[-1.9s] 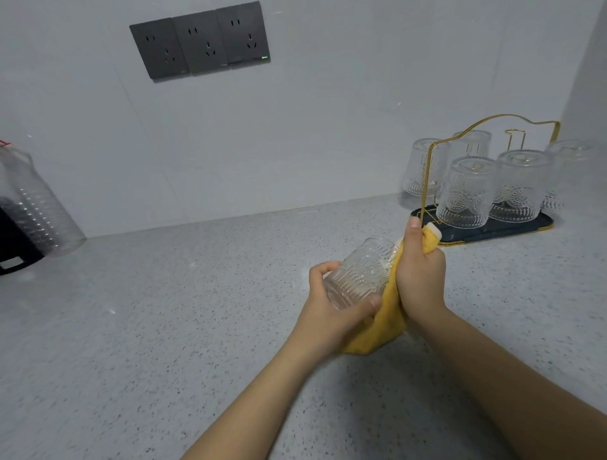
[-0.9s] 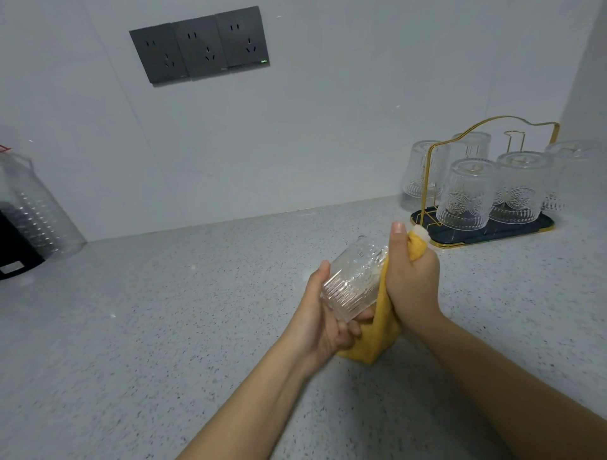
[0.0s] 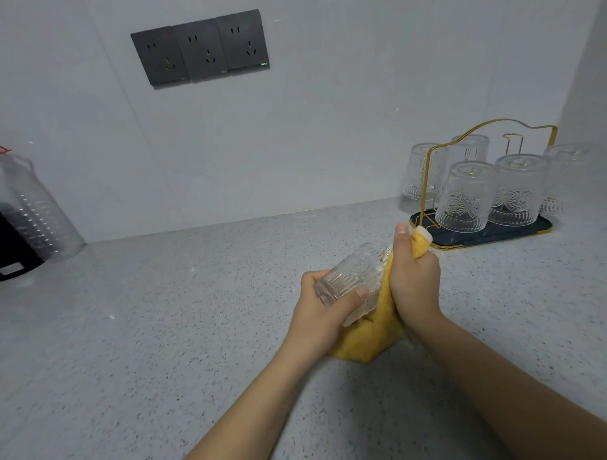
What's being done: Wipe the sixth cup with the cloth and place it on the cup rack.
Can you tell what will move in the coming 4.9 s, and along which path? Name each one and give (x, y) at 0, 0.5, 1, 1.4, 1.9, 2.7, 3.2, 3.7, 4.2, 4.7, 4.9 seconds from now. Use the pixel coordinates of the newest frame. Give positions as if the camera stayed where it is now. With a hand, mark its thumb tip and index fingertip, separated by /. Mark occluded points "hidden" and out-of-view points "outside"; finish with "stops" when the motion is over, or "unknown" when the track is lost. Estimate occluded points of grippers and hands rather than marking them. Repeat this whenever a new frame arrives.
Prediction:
clear textured glass cup: (353, 279) (358, 277) (358, 279) (359, 277) (468, 210) (552, 73) (516, 125) (514, 142) (508, 149) stops
yellow cloth: (381, 319) (385, 319) (385, 319) (386, 313) (560, 303) outside (587, 236) (577, 239) (574, 239) (583, 240) (588, 249)
left hand: (373, 291)/(342, 278) (375, 296)/(342, 274) (373, 294)/(346, 271) (347, 268)/(366, 275) (434, 198)/(446, 214) (571, 50)/(526, 39) (525, 117)/(515, 90) (533, 136)/(513, 117) (532, 141)/(509, 134) (533, 110)/(490, 121) (536, 86)/(516, 96)
right hand: (401, 224)/(397, 264) (408, 223)/(401, 262) (407, 222)/(402, 261) (400, 222)/(400, 260) (587, 158)/(582, 220) outside (582, 130)/(568, 173) (576, 136)/(555, 174) (576, 137)/(555, 175) (578, 135)/(564, 177) (584, 132)/(558, 171)

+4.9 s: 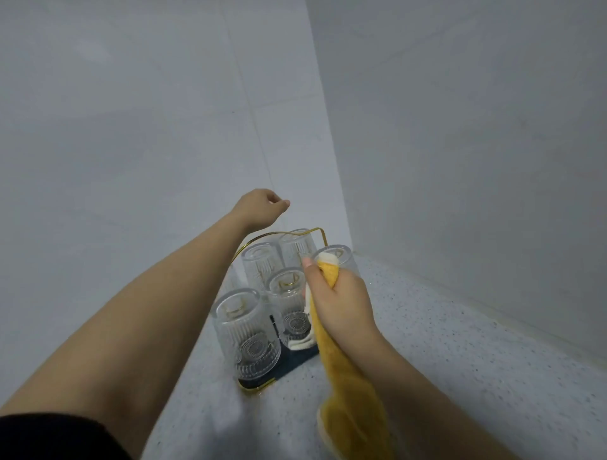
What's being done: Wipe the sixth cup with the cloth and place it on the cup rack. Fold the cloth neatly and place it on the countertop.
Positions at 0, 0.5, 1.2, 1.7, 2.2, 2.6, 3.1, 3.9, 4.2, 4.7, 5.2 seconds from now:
yellow cloth: (349, 389) (297, 454) outside hidden outside outside outside outside outside outside outside
left hand: (288, 199)/(282, 206) (258, 280)/(274, 286) outside unknown
right hand: (307, 254)/(306, 295) (287, 213)/(236, 265) outside outside outside outside outside outside outside outside/(206, 432) outside

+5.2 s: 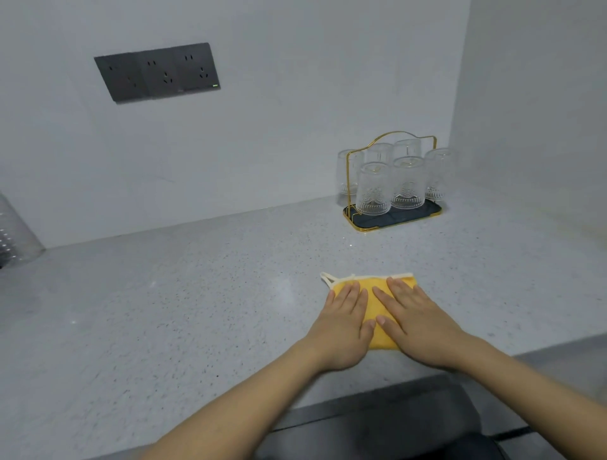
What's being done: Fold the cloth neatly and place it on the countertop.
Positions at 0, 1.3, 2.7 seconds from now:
yellow cloth: (375, 310) (374, 298) (539, 217)
left hand: (371, 316)/(362, 285) (351, 273)/(340, 275) (513, 201)/(508, 190)
right hand: (393, 320)/(375, 280) (390, 265)/(388, 266) (574, 220)/(574, 207)

